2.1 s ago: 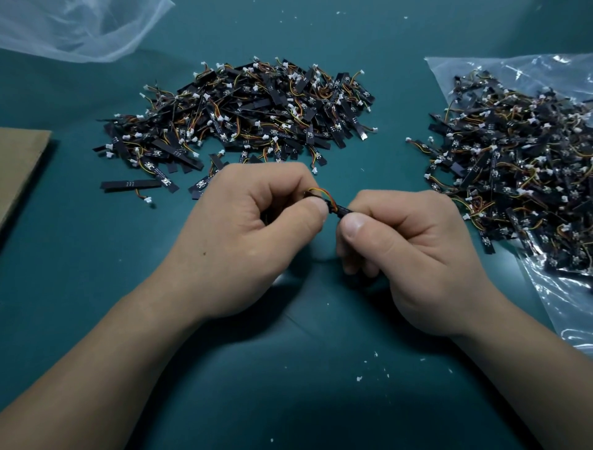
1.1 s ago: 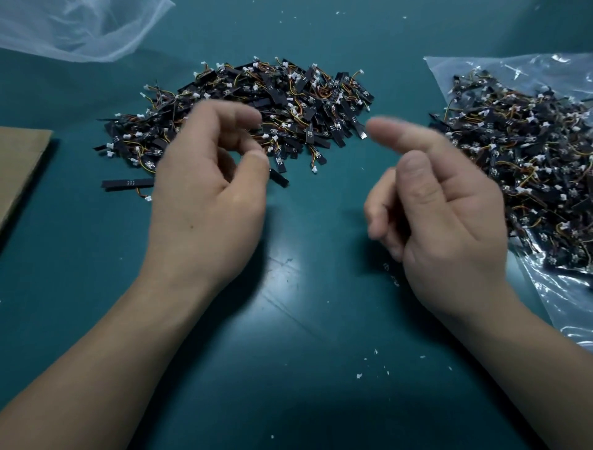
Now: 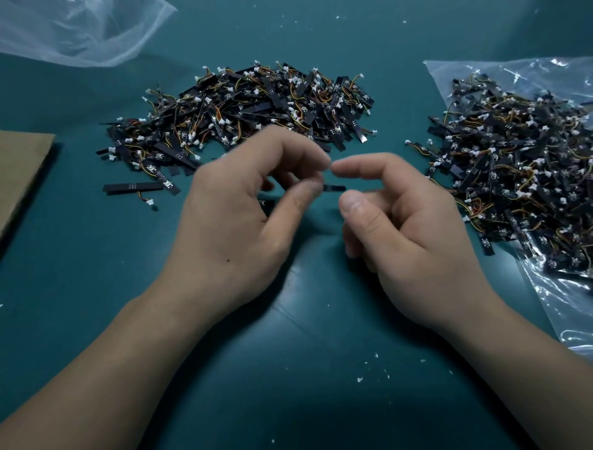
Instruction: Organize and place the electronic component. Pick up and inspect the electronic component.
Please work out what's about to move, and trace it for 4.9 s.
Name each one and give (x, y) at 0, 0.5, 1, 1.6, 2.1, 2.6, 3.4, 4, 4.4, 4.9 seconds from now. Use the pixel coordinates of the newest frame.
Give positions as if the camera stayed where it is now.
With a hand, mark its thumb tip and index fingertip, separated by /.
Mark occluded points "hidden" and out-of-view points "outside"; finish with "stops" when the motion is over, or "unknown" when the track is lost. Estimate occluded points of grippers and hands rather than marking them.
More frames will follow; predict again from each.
black circuit strip with wired connector: (321, 187) (341, 188) (332, 194) (340, 189) (329, 209) (330, 216) (338, 229) hidden hidden hidden
black circuit strip with wired connector: hidden hidden hidden hidden hidden hidden hidden hidden (270, 188) (312, 205)
left hand: (309, 180)/(318, 167) (325, 188)/(332, 188) (326, 190)/(325, 199) (336, 181)/(327, 211) (330, 193)/(301, 222) (334, 202)/(303, 228) (339, 209)/(311, 236) (280, 177)/(292, 196) (258, 194)/(282, 183) (305, 178)/(319, 175)
right hand: (346, 196)/(332, 180) (363, 178)/(362, 202) (337, 204)/(327, 243) (345, 204)/(336, 242) (334, 218)/(330, 258) (335, 224)/(335, 265) (340, 241)/(362, 278) (379, 176)/(359, 164) (333, 216)/(321, 216) (328, 209)/(327, 202)

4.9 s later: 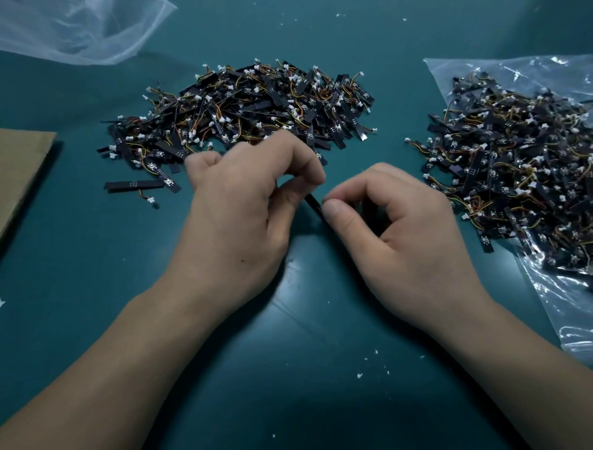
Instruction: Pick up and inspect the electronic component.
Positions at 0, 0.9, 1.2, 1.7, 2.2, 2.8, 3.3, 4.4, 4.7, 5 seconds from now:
black circuit strip with wired connector: (312, 202) (340, 190) (339, 189) (338, 200) (340, 202) (340, 201) (362, 195) hidden hidden hidden
black circuit strip with wired connector: hidden hidden hidden hidden hidden hidden hidden (322, 196) (333, 193) (338, 192)
left hand: (305, 176)/(320, 172) (321, 180)/(320, 183) (322, 178)/(314, 180) (327, 190)/(319, 190) (329, 194)/(323, 201) (330, 194)/(324, 204) (328, 177)/(326, 160) (312, 188)/(322, 141) (328, 182)/(323, 144) (332, 189)/(332, 191)
right hand: (328, 206)/(327, 199) (343, 196)/(340, 220) (348, 199)/(341, 229) (344, 201)/(351, 245) (349, 205)/(354, 247) (345, 203)/(342, 239) (371, 200)/(376, 248) (335, 198)/(331, 182) (340, 184)/(344, 195) (351, 173)/(355, 187)

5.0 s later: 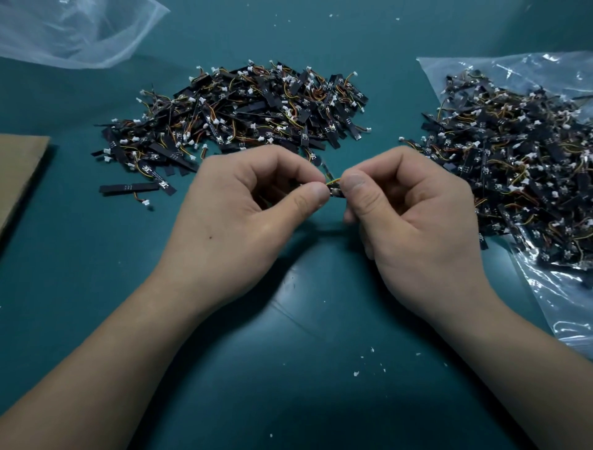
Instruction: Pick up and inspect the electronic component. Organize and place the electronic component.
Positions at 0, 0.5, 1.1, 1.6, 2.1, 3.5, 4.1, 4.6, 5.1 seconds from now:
black circuit strip with wired connector: (332, 191) (323, 178) (341, 200) (345, 208) (349, 206) (345, 195) (330, 202) (326, 187) hidden
left hand: (326, 189)/(326, 190) (319, 163)/(312, 196) (328, 187)/(319, 210) (335, 197)/(320, 222) (341, 202)/(327, 220) (335, 190)/(335, 190) (322, 187)/(316, 206) (301, 169)/(301, 191) (304, 181)/(304, 172)
right hand: (344, 173)/(348, 187) (328, 190)/(358, 205) (356, 183)/(349, 219) (345, 201)/(365, 254) (359, 197)/(362, 256) (356, 190)/(357, 238) (344, 203)/(334, 235) (345, 184)/(351, 206) (392, 155)/(380, 124)

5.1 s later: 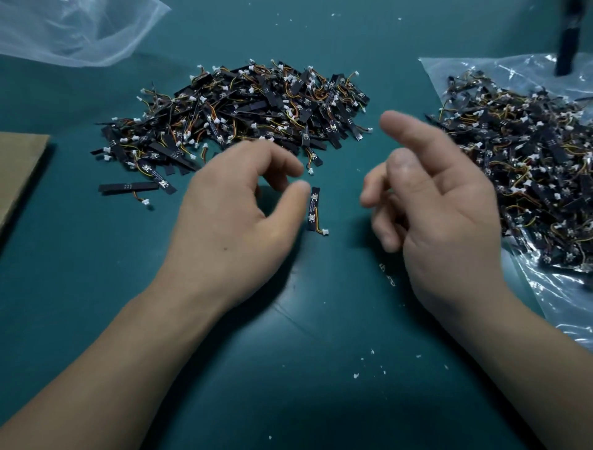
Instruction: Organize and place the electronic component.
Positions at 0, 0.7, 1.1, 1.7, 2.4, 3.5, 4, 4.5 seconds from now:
black circuit strip with wired connector: (313, 209) (314, 214) (324, 199) (329, 187) (332, 194) (327, 214) (334, 221) (332, 200)
black circuit strip with wired connector: (208, 171) (208, 171) (208, 171) (208, 171) (208, 171) (208, 171) (208, 171) (241, 172)
left hand: (305, 181)/(305, 172) (296, 204)/(306, 206) (316, 191)/(318, 196) (316, 183)/(322, 193) (321, 188)/(321, 208) (325, 179)/(303, 236) (334, 189)/(312, 241) (249, 134)/(270, 164)
right hand: (394, 155)/(382, 124) (329, 218)/(329, 210) (336, 199)/(336, 204) (344, 188)/(341, 214) (345, 192)/(342, 219) (342, 206)/(329, 260) (347, 210)/(328, 262) (346, 206)/(374, 259)

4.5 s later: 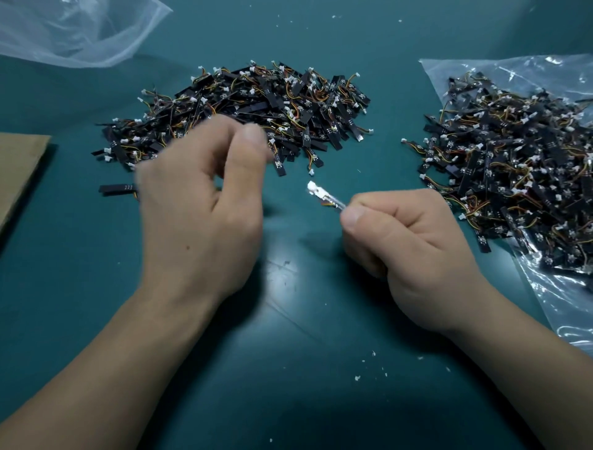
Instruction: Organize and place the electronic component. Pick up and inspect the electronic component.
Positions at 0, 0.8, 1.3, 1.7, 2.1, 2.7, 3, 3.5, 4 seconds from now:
black circuit strip with wired connector: (242, 173) (287, 174) (347, 187) (340, 188) (348, 210) stops
left hand: (250, 134)/(271, 164) (275, 172)/(299, 164) (330, 191)/(330, 196) (325, 182)/(326, 195) (339, 201)/(335, 212) (342, 206)/(328, 226) (343, 207)/(331, 228) (339, 205)/(328, 228) (337, 202)/(327, 224)
right hand: (347, 207)/(375, 260) (344, 194)/(336, 170) (348, 190)/(358, 203) (326, 202)/(348, 231) (356, 186)/(394, 241) (363, 191)/(381, 246) (362, 196)/(379, 252) (360, 197)/(378, 257) (364, 201)/(366, 261)

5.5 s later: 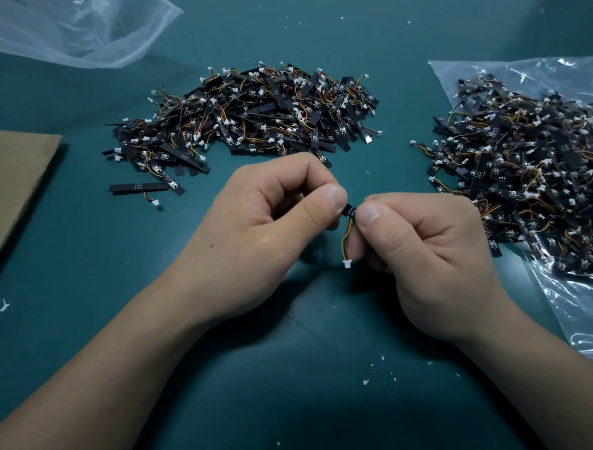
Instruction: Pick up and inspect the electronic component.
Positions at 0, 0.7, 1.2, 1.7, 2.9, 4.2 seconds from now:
black circuit strip with wired connector: (349, 212) (346, 174) (345, 173) (457, 94) hidden hidden
black circuit strip with wired connector: hidden hidden hidden (269, 188) (305, 187) (346, 193)
left hand: (340, 190)/(331, 222) (257, 178)/(214, 132) (279, 188)/(253, 138) (272, 195)/(264, 135) (326, 184)/(330, 179) (335, 181)/(336, 212)
right hand: (365, 202)/(352, 259) (364, 188)/(352, 229) (357, 198)/(338, 218) (410, 155)/(386, 140) (351, 200)/(339, 181) (368, 184)/(356, 215)

